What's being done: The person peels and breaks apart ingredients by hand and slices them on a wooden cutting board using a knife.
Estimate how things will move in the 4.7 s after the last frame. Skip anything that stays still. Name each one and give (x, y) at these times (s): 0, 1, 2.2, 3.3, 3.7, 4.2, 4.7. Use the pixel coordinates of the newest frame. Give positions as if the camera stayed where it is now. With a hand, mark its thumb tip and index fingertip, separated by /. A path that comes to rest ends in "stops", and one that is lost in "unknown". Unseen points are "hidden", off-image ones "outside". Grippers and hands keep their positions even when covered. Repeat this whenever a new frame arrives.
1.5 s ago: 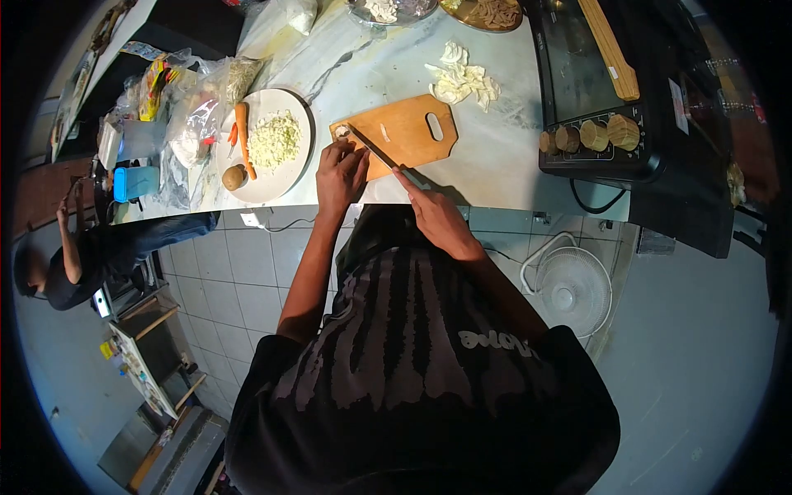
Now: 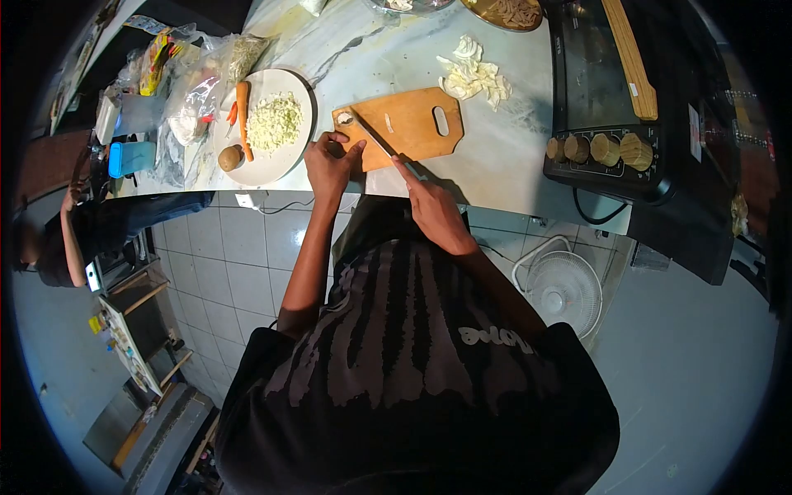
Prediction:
large kitchen knife: (387, 147) (383, 151) (380, 153) (383, 152) (394, 137) (386, 150) (315, 150)
small garlic piece: hidden hidden hidden (355, 141) (363, 137) (365, 138) (266, 138)
left hand: (364, 141)/(342, 143) (364, 142)/(335, 143) (362, 139)/(336, 144) (355, 146)/(356, 134) (360, 143)/(363, 135) (368, 138)/(362, 132) (275, 140)/(270, 136)
right hand: (412, 188)/(399, 152) (416, 189)/(398, 159) (413, 191)/(396, 159) (411, 174)/(398, 150) (420, 165)/(410, 134) (413, 177)/(401, 146) (342, 168)/(327, 142)

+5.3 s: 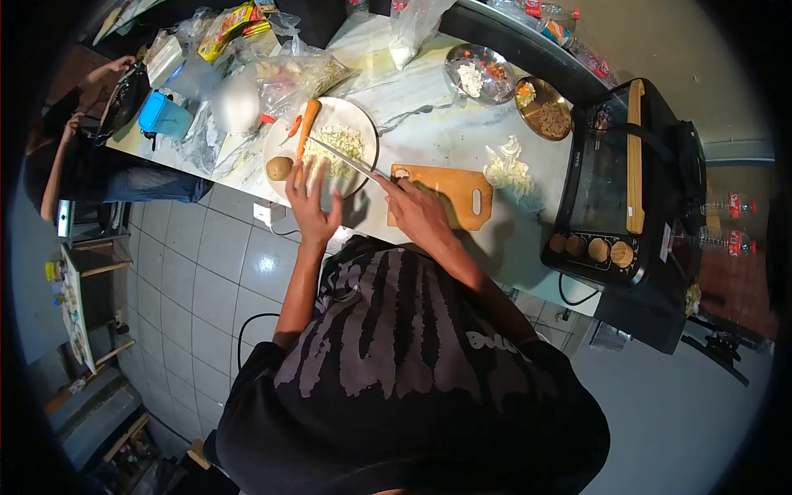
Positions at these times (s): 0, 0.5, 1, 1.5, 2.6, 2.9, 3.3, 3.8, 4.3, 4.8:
large kitchen knife: (355, 165) (411, 170) (455, 176) (472, 177) (452, 155) (446, 154) (445, 159) (450, 165) stops
small garlic clove: hidden hidden hidden (427, 184) (419, 183) (412, 181) (414, 185) (417, 192) (356, 167) (325, 169)
left hand: (334, 185)/(324, 157) (330, 141)/(324, 128) (432, 194)/(442, 183) (428, 185)/(432, 179) (413, 185)/(411, 181) (412, 184)/(410, 180) (413, 188)/(411, 182) (413, 192)/(411, 186) (352, 170)/(355, 166) (324, 163)/(327, 169)
right hand: (390, 200)/(376, 171) (461, 193)/(466, 177) (441, 208)/(454, 208) (451, 202)/(461, 207) (422, 184)/(430, 182) (414, 181)/(421, 177) (416, 188)/(422, 181) (419, 193)/(430, 192) stops

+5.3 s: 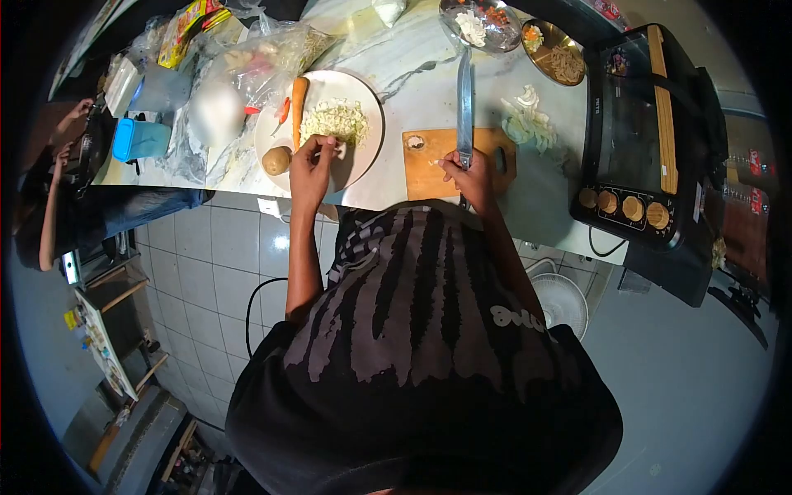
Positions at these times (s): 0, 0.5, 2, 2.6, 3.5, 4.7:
large kitchen knife: (465, 127) (465, 127) (472, 147) (473, 176) (477, 172) (469, 175)
small garlic clove: (338, 148) (356, 183) (452, 155) (463, 157) stops
left hand: (333, 137)/(338, 144) (357, 184)/(344, 186) (457, 158)/(452, 153) (457, 163)/(464, 155) (449, 184)/(466, 153) (446, 176)/(462, 155)
right hand: (440, 159)/(451, 161) (439, 160)/(451, 162) (480, 176)/(481, 172) (482, 218)/(481, 191) (484, 217)/(485, 190) (479, 222)/(479, 191)

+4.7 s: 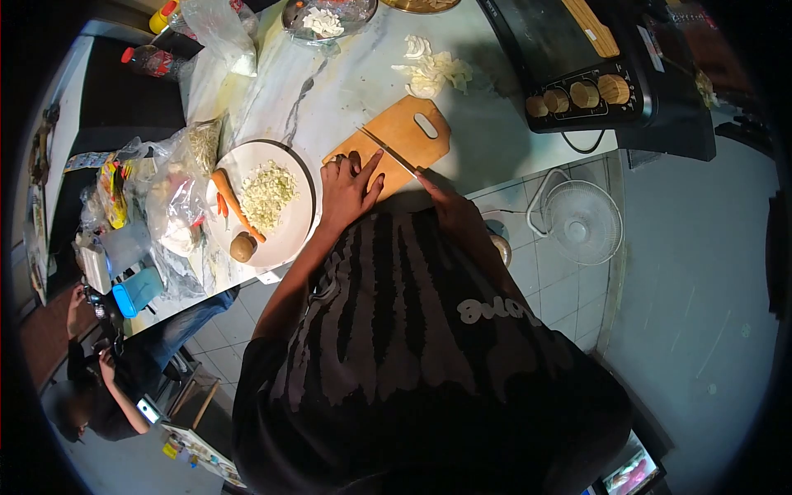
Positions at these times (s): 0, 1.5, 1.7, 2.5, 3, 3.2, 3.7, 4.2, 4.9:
small garlic clove: (381, 150) (380, 151) (378, 151) (378, 151) (377, 153) (376, 152) (374, 154) (370, 156) (368, 159)
right hand: (437, 197)/(419, 169) (431, 194)/(416, 169) (428, 195)/(414, 168) (433, 194)/(420, 168) (434, 197)/(413, 167) (434, 194)/(414, 163) (426, 197)/(409, 168) (430, 202)/(408, 171) (420, 198)/(403, 171)

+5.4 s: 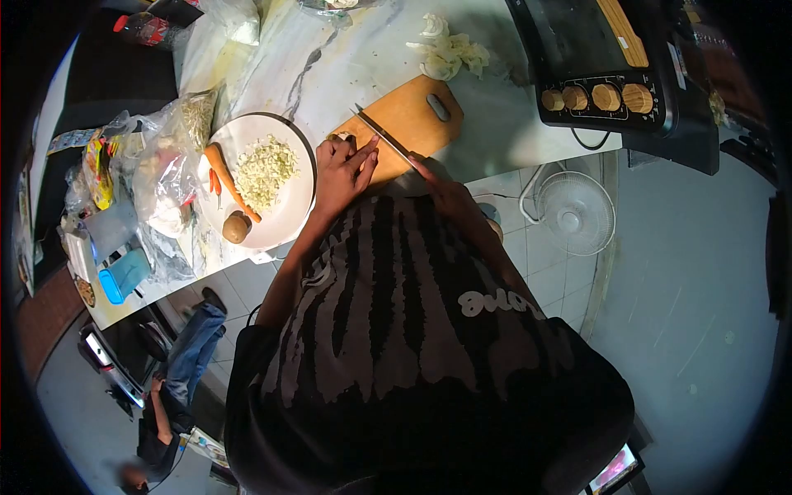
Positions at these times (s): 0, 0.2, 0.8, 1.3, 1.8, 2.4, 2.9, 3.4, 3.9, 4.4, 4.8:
large kitchen knife: (394, 146) (393, 146) (393, 145) (392, 146) (406, 140) (413, 147) (331, 166) (295, 174) (425, 102) (434, 140) (433, 143)
small garlic clove: (376, 137) (376, 139) (376, 140) (376, 140) (381, 129) (384, 128) (282, 152) hidden hidden hidden hidden
left hand: (373, 153)/(378, 135) (373, 153)/(377, 134) (371, 152)/(376, 137) (369, 152)/(374, 137) (371, 148)/(376, 133) (384, 132)/(383, 124) (280, 152)/(276, 142) (298, 204)/(248, 191) (336, 140)/(323, 120) (363, 145)/(362, 131) (396, 137)/(393, 128)
right hand: (429, 181)/(411, 154) (430, 185)/(410, 154) (426, 178)/(411, 152) (429, 179)/(413, 150) (437, 174)/(428, 153) (442, 175)/(431, 147) (363, 166)/(333, 147) (324, 168)/(305, 161) (448, 120)/(436, 88) (455, 160)/(448, 132) (454, 164)/(448, 138)

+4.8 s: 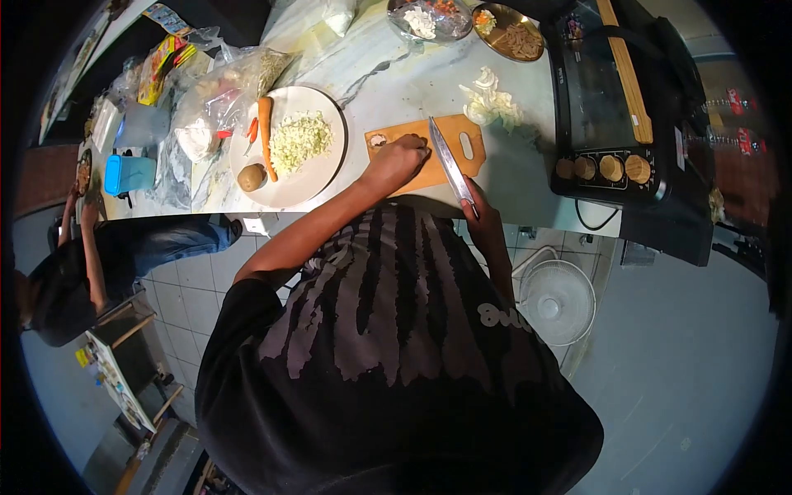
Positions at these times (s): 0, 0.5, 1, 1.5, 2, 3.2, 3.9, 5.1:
large kitchen knife: (453, 173) (434, 153) (370, 142) (379, 134) (384, 135) (367, 106) (397, 101) (391, 96)
left hand: (424, 154)/(425, 148) (380, 127)/(384, 118) (335, 150)/(326, 130) (361, 159)/(343, 124) (362, 158)/(344, 124) (358, 161)/(344, 123) (363, 160)/(355, 135) (336, 137)/(299, 110)
right hand: (465, 197)/(466, 173) (447, 175)/(447, 154) (382, 170)/(379, 149) (386, 162)/(383, 142) (384, 161)/(391, 158) (371, 131)/(373, 129) (396, 128)/(404, 122) (391, 119)/(398, 113)

